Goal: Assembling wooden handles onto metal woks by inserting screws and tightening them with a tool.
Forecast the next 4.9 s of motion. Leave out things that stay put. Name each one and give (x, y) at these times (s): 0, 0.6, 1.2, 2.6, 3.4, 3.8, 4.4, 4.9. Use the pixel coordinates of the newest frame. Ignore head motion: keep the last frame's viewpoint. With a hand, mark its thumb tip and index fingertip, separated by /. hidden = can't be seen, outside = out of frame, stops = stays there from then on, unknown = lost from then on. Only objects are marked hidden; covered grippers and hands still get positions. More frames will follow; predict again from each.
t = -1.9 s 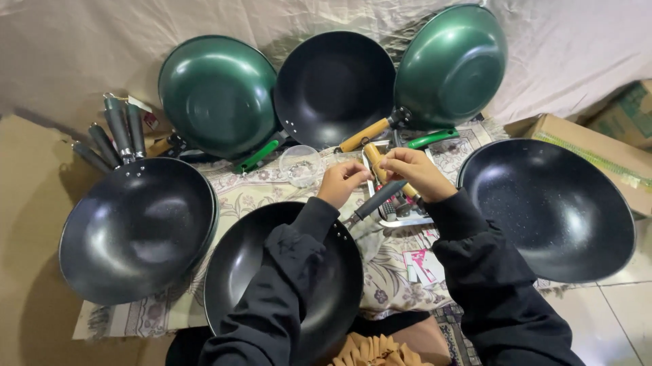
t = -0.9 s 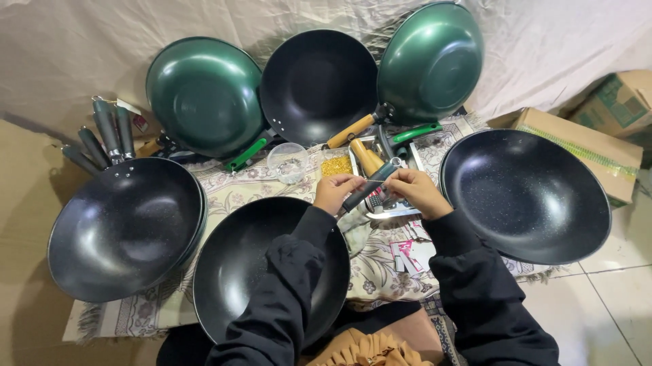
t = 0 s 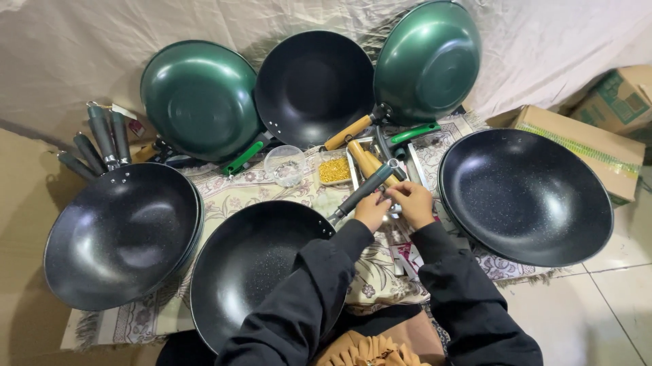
pink and white paper tag: hidden hidden (337, 209) (304, 240) (309, 246) (308, 251) (311, 252) (314, 248)
left hand: (392, 200)/(387, 195) (393, 217)/(384, 199) (338, 214)/(332, 203) (310, 246)/(310, 231) (311, 252)/(313, 238) (309, 256)/(313, 237) (308, 255)/(315, 241) (310, 257)/(314, 245)
right hand: (388, 191)/(390, 188) (384, 195)/(386, 192) (345, 216)/(349, 208) (309, 239)/(305, 235) (308, 250)/(313, 248) (309, 251)/(314, 252) (314, 250)/(312, 250) (314, 252)/(311, 251)

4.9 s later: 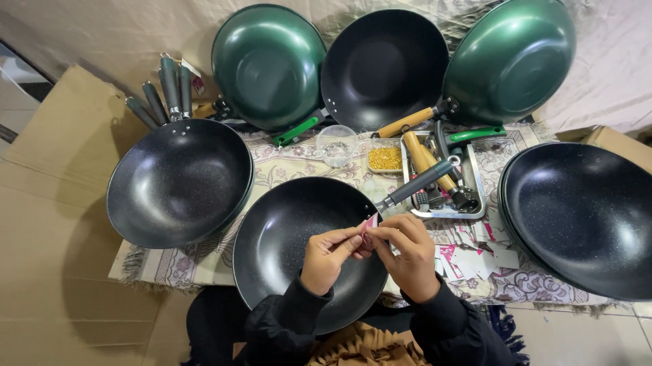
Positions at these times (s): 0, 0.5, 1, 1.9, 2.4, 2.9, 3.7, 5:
pink and white paper tag: (369, 229) (367, 224) (364, 230) (363, 232) (360, 237) (357, 239) (350, 239) (371, 254)
left hand: (362, 237)/(367, 226) (365, 239)/(366, 233) (366, 244)/(364, 241) (361, 241)/(362, 244) (364, 245)/(362, 248) (358, 242)/(357, 249) (345, 231)/(345, 240) (367, 233)/(365, 237)
right hand: (371, 232)/(369, 231) (370, 233)/(368, 233) (368, 237)/(366, 238) (364, 237)/(364, 238) (364, 240)/(364, 239) (361, 243)/(361, 241) (370, 239)/(369, 234) (369, 243)/(369, 230)

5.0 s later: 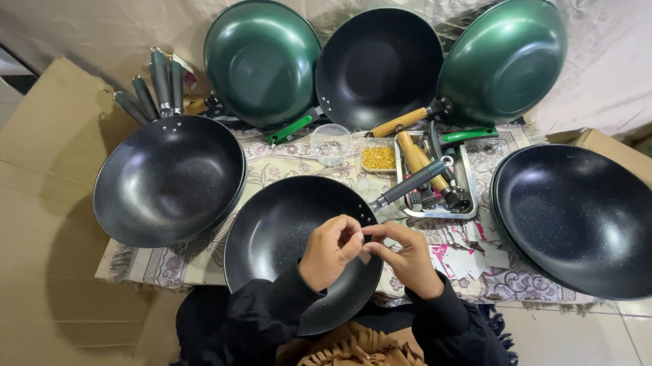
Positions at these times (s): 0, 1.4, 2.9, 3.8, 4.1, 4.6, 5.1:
black wok with dark grey handle: (304, 253) (300, 255) (276, 282) stops
pink and white paper tag: (365, 254) hidden (402, 186) (409, 199) (409, 199) (406, 194) hidden
small gold bead chain: (365, 240) (397, 216) hidden hidden hidden hidden hidden
left hand: (360, 233)/(359, 238) (373, 206)/(360, 204) (400, 175)/(400, 167) (405, 175)/(405, 170) (407, 174)/(402, 173) (403, 172)/(405, 170) (410, 173)/(409, 166)
right hand: (362, 244)/(362, 231) (398, 215)/(401, 213) (401, 172)/(403, 167) stops

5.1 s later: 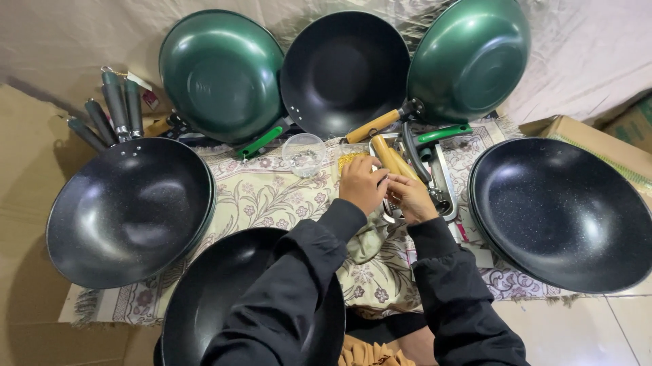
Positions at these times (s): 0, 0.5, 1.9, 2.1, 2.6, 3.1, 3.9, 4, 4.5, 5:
left hand: (387, 180)/(386, 173) (386, 176)/(382, 176) (376, 172)/(372, 172) (375, 170)/(369, 171) (379, 168)/(375, 169) (376, 166)/(374, 168) (384, 166)/(382, 166) (383, 165)/(381, 165) (382, 167)/(380, 168) (386, 169)/(384, 170)
right hand: (382, 182)/(381, 176) (381, 182)/(377, 175) (388, 180)/(390, 170) (387, 181)/(388, 173) (388, 193)/(385, 178) (386, 188)/(387, 173) (390, 172)/(391, 164) (392, 170)/(391, 164) (388, 174)/(385, 174) (386, 176)/(387, 178)

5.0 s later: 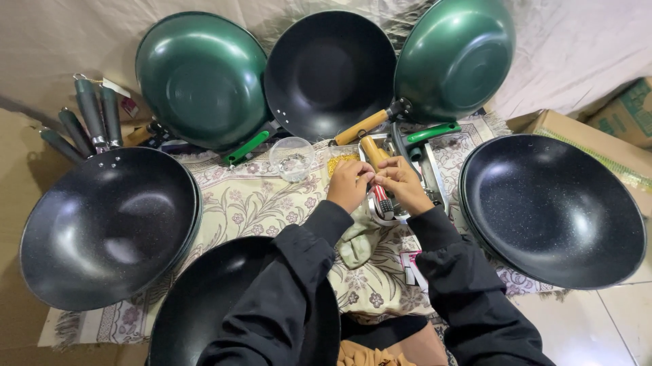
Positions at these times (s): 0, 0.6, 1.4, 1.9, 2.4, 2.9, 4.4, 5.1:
right hand: (375, 179)/(376, 181) (375, 179)/(376, 184) (378, 178)/(377, 179) (378, 179)/(377, 179) (377, 178)/(377, 181) (377, 178)/(378, 179) (380, 173)/(382, 172) (381, 169)/(384, 170)

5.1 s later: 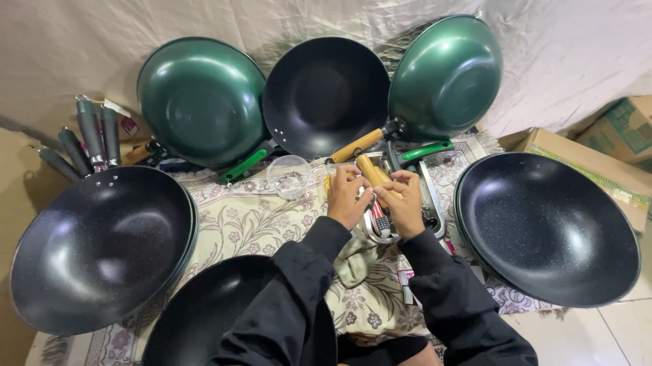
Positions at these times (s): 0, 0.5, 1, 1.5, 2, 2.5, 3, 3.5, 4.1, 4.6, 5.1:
black wok with dark grey handle: (238, 330) (240, 332) (238, 332) (239, 335) (238, 337) (240, 337) (237, 344) (239, 346) (274, 303) stops
left hand: (370, 191)/(365, 191) (372, 194)/(367, 194) (376, 193)/(370, 195) (374, 194)/(369, 196) (375, 196)/(367, 197) (374, 196)/(366, 196) (351, 236)/(343, 214) (333, 268)/(324, 236) (277, 231)/(278, 211) (265, 229)/(277, 211) (261, 228)/(272, 211)
right hand: (377, 188)/(380, 188) (378, 193)/(379, 194) (381, 192)/(378, 199) (381, 193)/(380, 201) (380, 197)/(381, 203) (380, 196)/(380, 199) (390, 200)/(388, 198) (340, 222)/(343, 231) (360, 182)/(362, 192) (352, 193)/(359, 196) (345, 229)/(339, 223)

